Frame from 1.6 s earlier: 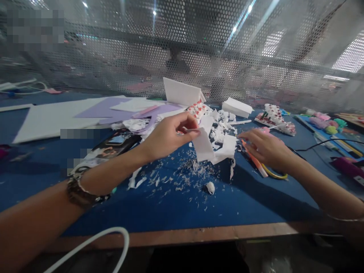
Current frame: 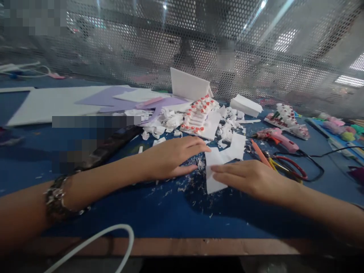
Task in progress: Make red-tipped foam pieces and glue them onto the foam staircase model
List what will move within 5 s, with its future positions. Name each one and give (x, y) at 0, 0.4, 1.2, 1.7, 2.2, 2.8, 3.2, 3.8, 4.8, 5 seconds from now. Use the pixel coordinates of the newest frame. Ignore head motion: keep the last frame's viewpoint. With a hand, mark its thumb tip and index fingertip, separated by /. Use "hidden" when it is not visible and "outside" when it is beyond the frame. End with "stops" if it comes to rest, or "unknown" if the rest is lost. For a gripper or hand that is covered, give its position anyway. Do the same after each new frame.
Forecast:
white paper strip: (215, 171) (218, 183) (216, 188) (219, 186) (218, 188) (219, 188) (220, 190) (220, 182) stops
left hand: (197, 166)/(210, 154) (197, 205)/(214, 191) (198, 237)/(221, 202) (200, 246)/(222, 206) (198, 250)/(221, 205) (198, 251)/(222, 208) (212, 218)/(215, 193) (220, 194)/(217, 193) (214, 185)/(215, 184) (218, 194)/(216, 189)
right hand: (229, 181)/(215, 179) (228, 192)/(219, 196) (221, 195)/(219, 196) (223, 190)/(224, 192) (225, 190)/(227, 193) (228, 189)/(223, 193) (224, 203)/(222, 194) (225, 194)/(223, 194) (226, 193)/(222, 192) (226, 193)/(221, 192)

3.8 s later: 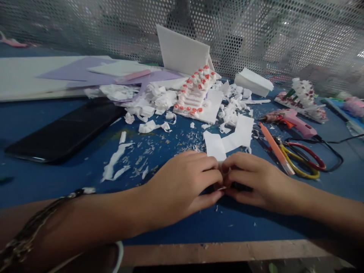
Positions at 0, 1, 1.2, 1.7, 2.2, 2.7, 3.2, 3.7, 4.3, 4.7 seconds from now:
left hand: (222, 190)/(218, 188) (214, 179)/(216, 177) (219, 190)/(216, 183) (220, 188)/(218, 185) (218, 188)/(217, 194) (217, 183)/(214, 182) (219, 188)/(216, 186) (219, 183)/(214, 187) (217, 182)/(216, 186) (220, 190)/(216, 183)

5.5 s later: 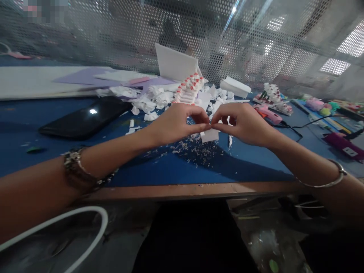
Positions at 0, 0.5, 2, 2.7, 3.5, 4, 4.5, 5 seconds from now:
white paper strip: (209, 133) (209, 125) (210, 125) (212, 129) (209, 124) (210, 126) (212, 124) (214, 124)
left hand: (210, 127)/(207, 128) (208, 119)/(207, 116) (209, 120)/(209, 125) (210, 124)/(213, 124) (210, 113)/(211, 113) (211, 114)/(214, 113) (209, 113)/(211, 116) (209, 116)/(212, 120)
right hand: (215, 126)/(213, 127) (211, 116)/(213, 117) (212, 121)/(211, 120) (211, 122)/(214, 121) (212, 111)/(214, 114) (211, 111)/(218, 111) (212, 120)/(208, 114) (213, 117)/(213, 118)

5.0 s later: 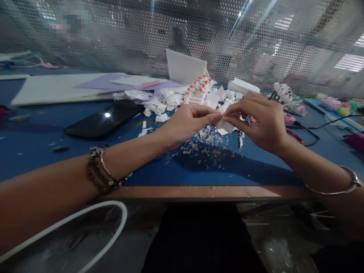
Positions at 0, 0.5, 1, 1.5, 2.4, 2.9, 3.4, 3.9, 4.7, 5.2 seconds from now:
left hand: (222, 116)/(224, 120) (223, 119)/(226, 116) (225, 115)/(223, 113) (226, 111)/(224, 110) (227, 110)/(227, 111) (225, 111)/(228, 110) (223, 111)/(224, 115) (223, 115)/(224, 119) (223, 113)/(224, 111) (225, 112)/(228, 113)
right hand: (226, 117)/(225, 118) (224, 115)/(229, 116) (226, 112)/(226, 115) (226, 107)/(228, 112) (231, 109)/(233, 113) (228, 112)/(234, 113) (230, 117)/(224, 115) (226, 116)/(228, 118) (227, 112)/(229, 115) (227, 110)/(233, 113)

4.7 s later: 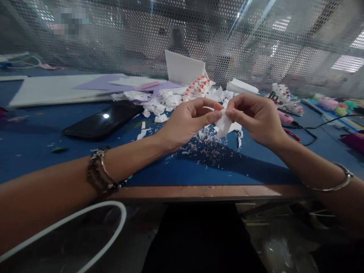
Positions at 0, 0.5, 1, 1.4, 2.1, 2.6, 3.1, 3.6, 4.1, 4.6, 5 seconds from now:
white paper strip: (224, 124) (224, 123) (224, 122) (224, 124) (223, 121) (224, 125) (230, 129) (231, 129) (232, 130) (227, 125) (231, 131)
left hand: (222, 114)/(223, 112) (223, 113)/(226, 114) (225, 113)/(223, 111) (222, 114)/(216, 116) (223, 117)/(216, 117) (223, 115)/(227, 114) (224, 116)/(228, 114) (223, 120)/(229, 114) (222, 125)/(234, 116) (221, 126)/(232, 122) (223, 125)/(228, 116)
right hand: (225, 112)/(227, 116) (226, 111)/(231, 114) (227, 114)/(228, 106) (229, 117)/(223, 118) (231, 120)/(225, 122) (226, 114)/(231, 118) (228, 114)/(231, 116) (228, 119)/(234, 119) (228, 124)/(237, 124) (229, 127)/(233, 126) (228, 124)/(232, 124)

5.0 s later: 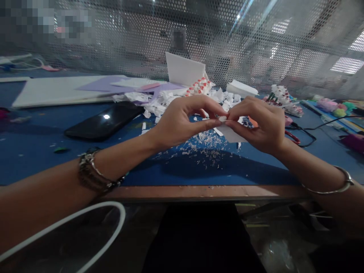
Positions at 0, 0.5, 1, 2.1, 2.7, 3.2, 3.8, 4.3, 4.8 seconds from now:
left hand: (222, 126)/(227, 116) (224, 122)/(221, 116) (224, 120)/(223, 117) (222, 122)/(223, 119) (223, 121)/(228, 109) (224, 120)/(223, 113) (223, 117)/(225, 112) (225, 119)/(224, 121) (222, 117)/(218, 120)
right hand: (227, 125)/(231, 125) (224, 122)/(227, 111) (226, 120)/(226, 116) (226, 120)/(226, 121) (226, 115)/(227, 116) (225, 115)/(227, 117) (225, 113)/(226, 114) (223, 120)/(225, 114) (230, 123)/(222, 120)

